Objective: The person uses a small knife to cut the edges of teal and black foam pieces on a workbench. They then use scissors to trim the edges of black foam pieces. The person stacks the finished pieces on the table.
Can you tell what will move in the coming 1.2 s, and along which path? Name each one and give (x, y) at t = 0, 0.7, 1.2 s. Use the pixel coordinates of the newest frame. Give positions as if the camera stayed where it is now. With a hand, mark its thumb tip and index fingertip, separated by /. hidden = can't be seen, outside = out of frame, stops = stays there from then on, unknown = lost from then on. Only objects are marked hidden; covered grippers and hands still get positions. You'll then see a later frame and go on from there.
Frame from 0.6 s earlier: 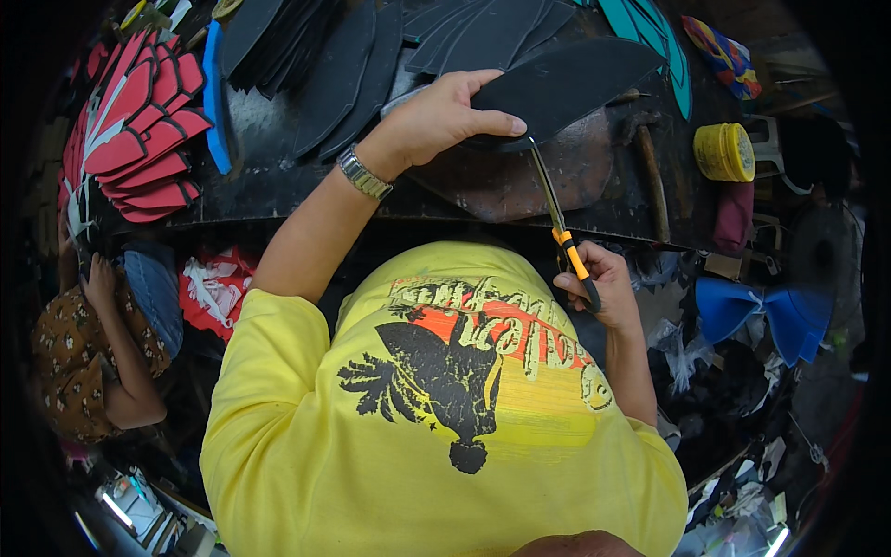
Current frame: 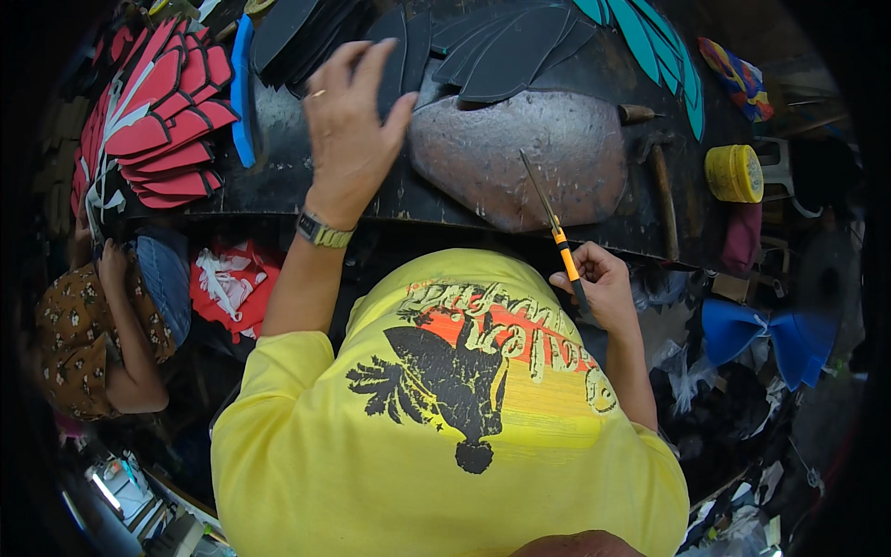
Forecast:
black foam sole piece: (381, 58) (553, 52) (580, 69)
left hand: (405, 96)/(387, 49) (521, 75)/(502, 50) (529, 83)/(535, 62)

